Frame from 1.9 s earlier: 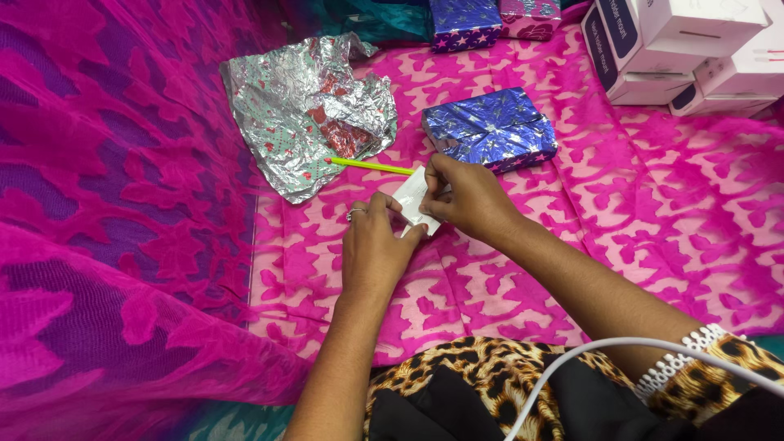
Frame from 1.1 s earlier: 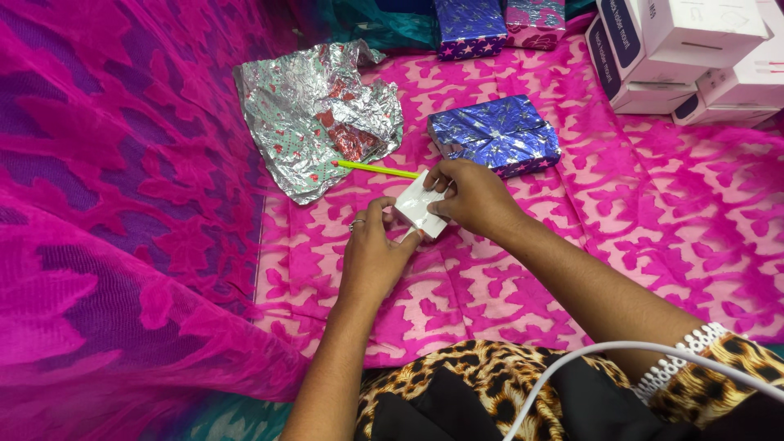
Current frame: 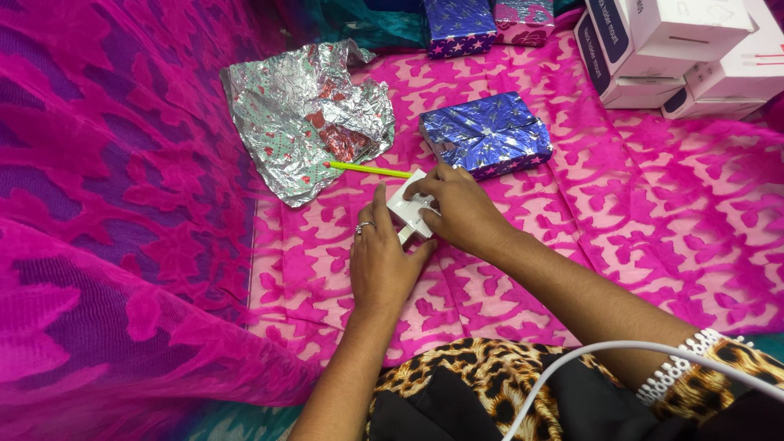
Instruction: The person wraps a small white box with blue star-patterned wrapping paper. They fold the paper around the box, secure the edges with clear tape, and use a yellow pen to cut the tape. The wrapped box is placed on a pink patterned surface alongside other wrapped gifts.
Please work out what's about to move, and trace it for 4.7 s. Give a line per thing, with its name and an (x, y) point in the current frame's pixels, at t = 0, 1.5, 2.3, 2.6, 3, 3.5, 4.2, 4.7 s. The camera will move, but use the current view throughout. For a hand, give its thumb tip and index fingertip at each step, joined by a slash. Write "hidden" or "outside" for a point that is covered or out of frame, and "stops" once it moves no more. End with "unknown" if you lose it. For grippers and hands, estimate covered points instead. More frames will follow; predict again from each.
small white box: (413, 203) (414, 205) (409, 212) (411, 213) (406, 212) (409, 204) (413, 194) (414, 178)
left hand: (433, 245)/(377, 184) (432, 240)/(385, 198) (432, 241)/(386, 197) (435, 243)/(386, 198) (433, 242)/(385, 198) (424, 244)/(385, 198) (423, 237)/(384, 191) (440, 193)/(397, 144)
right hand: (425, 216)/(411, 197) (424, 217)/(412, 189) (416, 203)/(417, 192) (409, 192)/(417, 192) (410, 209)/(409, 202) (404, 223)/(409, 211) (404, 219)/(413, 204) (507, 155)/(559, 106)

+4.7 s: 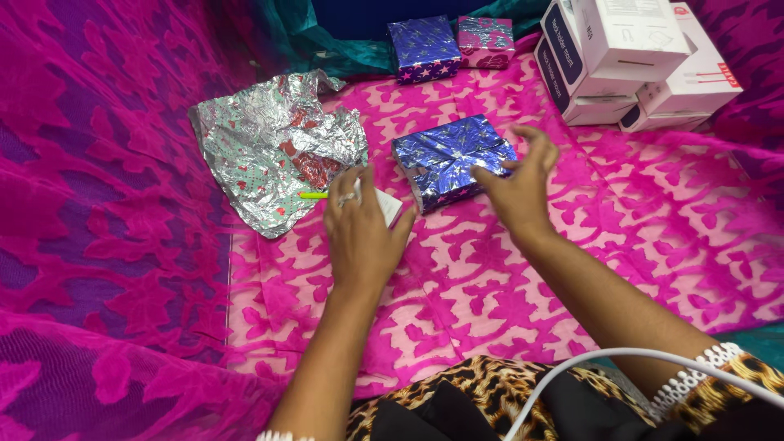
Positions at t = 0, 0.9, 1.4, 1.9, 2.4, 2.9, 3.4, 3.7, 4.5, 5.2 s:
large box in blue star-patterned foil: (454, 162) (450, 163) (446, 176) stops
left hand: (412, 211)/(367, 168) (417, 167)/(408, 161) (422, 187)/(416, 162) (449, 188)/(428, 158) (461, 193)/(433, 154) stops
right hand: (473, 171)/(516, 123) (500, 144)/(534, 123) (475, 172)/(504, 128) (469, 177)/(504, 130) (497, 155)/(511, 128) (467, 182)/(471, 168) (468, 184)/(472, 174) (467, 185)/(473, 174) (471, 182)/(476, 172) (472, 187)/(485, 168)

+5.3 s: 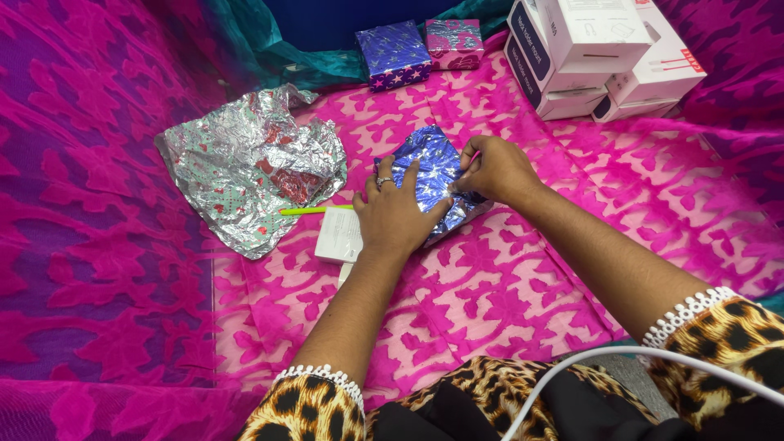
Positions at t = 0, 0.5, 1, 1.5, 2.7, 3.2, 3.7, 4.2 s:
yellow pen: (314, 211) (314, 211) (314, 211) (314, 211) (307, 217) (318, 217) (336, 185) (327, 203)
roll of clear tape: (344, 273) (344, 273) (344, 273) (344, 273) (344, 273) (332, 282) (312, 267) (310, 267)
left hand: (449, 204)/(413, 160) (454, 206)/(413, 160) (454, 206)/(414, 160) (450, 195)/(408, 154) (330, 282)/(284, 253) (322, 280)/(309, 267) (309, 264)/(303, 251) (310, 265)/(303, 254)
right hand: (454, 192)/(466, 170) (456, 192)/(474, 159) (466, 182)/(477, 148) (474, 165)/(475, 153) (350, 219)/(337, 206) (357, 209)/(345, 199) (329, 222)/(325, 209) (320, 226)/(317, 226)

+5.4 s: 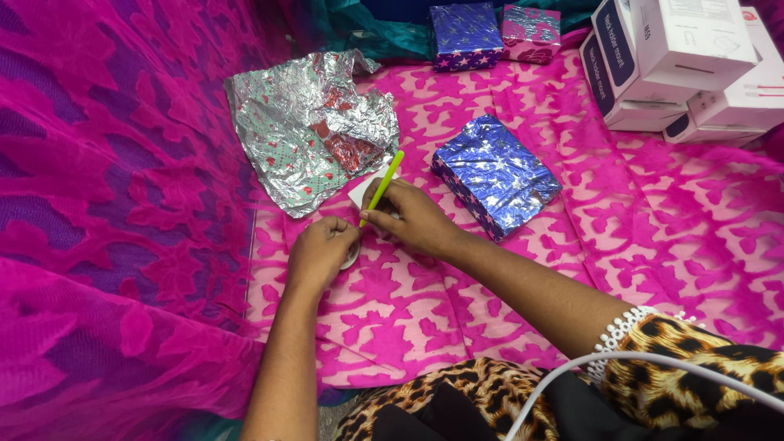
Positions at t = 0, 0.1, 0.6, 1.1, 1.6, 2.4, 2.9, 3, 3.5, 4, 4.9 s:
yellow pen: (382, 187) (384, 188) (387, 187) (389, 184) (390, 184) (385, 214) (413, 155) (424, 138) (416, 172) (412, 163) (412, 163)
roll of clear tape: (348, 254) (349, 253) (348, 253) (348, 252) (349, 251) (349, 254) (343, 257) (334, 248) (339, 222) (346, 221) (344, 214)
left hand: (357, 232)/(353, 234) (355, 230)/(353, 234) (354, 229)/(351, 232) (356, 228)/(354, 234) (358, 228)/(354, 232) (344, 223)/(349, 236) (347, 235)/(347, 240) (350, 236)/(348, 239) (354, 220)/(348, 208) (361, 218)/(357, 208) (354, 217)/(341, 200)
right hand: (364, 215)/(367, 212) (364, 216)/(367, 214) (365, 214)/(373, 215) (364, 212)/(372, 212) (366, 213)/(372, 212) (365, 232)/(373, 220) (385, 171)/(382, 174) (396, 156)/(394, 154) (392, 191)/(396, 169) (368, 205)/(368, 190) (364, 193)/(372, 180)

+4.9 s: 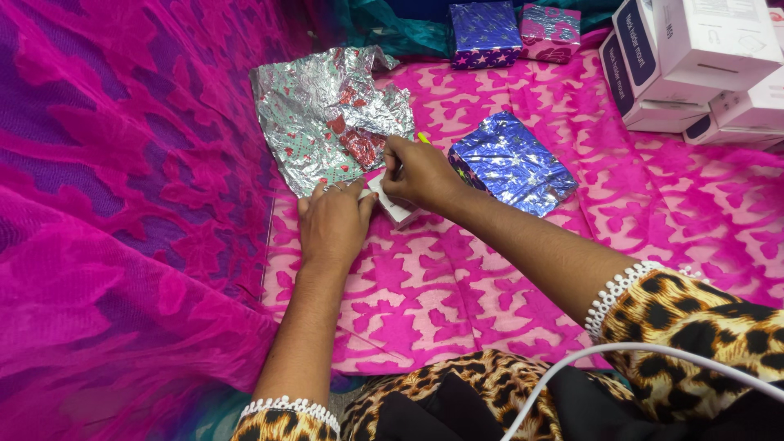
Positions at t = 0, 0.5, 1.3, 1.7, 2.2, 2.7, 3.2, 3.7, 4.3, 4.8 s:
left hand: (374, 199)/(363, 183) (386, 210)/(381, 200) (391, 210)/(385, 205) (396, 210)/(384, 210) (388, 200)/(379, 198) (388, 212)/(382, 198) (390, 210)/(381, 198) (390, 208)/(378, 199) (405, 199)/(382, 186) (415, 190)/(399, 175)
right hand: (385, 176)/(393, 165) (400, 176)/(405, 157) (406, 179)/(406, 168) (411, 181)/(405, 169) (412, 179)/(405, 169) (411, 181)/(403, 174) (410, 181)/(403, 178) (410, 183)/(403, 179) (412, 177)/(401, 175) (420, 170)/(404, 168)

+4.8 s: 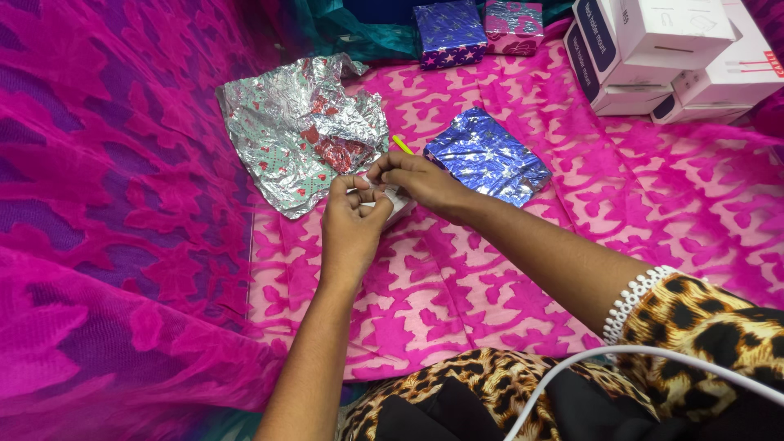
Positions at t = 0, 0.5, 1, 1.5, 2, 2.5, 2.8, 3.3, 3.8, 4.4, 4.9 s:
large box in blue star-patterned foil: (486, 159) (486, 159) (486, 159) (491, 160) (499, 157) (500, 165) (504, 167) (501, 161) (502, 161) (495, 162) (496, 163)
left hand: (384, 200)/(368, 186) (430, 208)/(424, 198) (466, 189)/(461, 178) (519, 209)/(489, 165) (505, 181)/(497, 177) (492, 163)/(488, 152) (495, 163)/(472, 128) (494, 157)/(483, 125) (494, 156)/(478, 111) (492, 159)/(480, 144) (495, 162)/(478, 132)
right hand: (389, 179)/(373, 178) (446, 203)/(436, 197) (517, 168)/(507, 175) (538, 168)/(542, 122) (540, 183)/(535, 117) (530, 158)/(532, 106) (526, 170)/(530, 108) (526, 180)/(536, 111) (516, 120)/(511, 115) (509, 152)/(505, 107) (509, 150)/(508, 109)

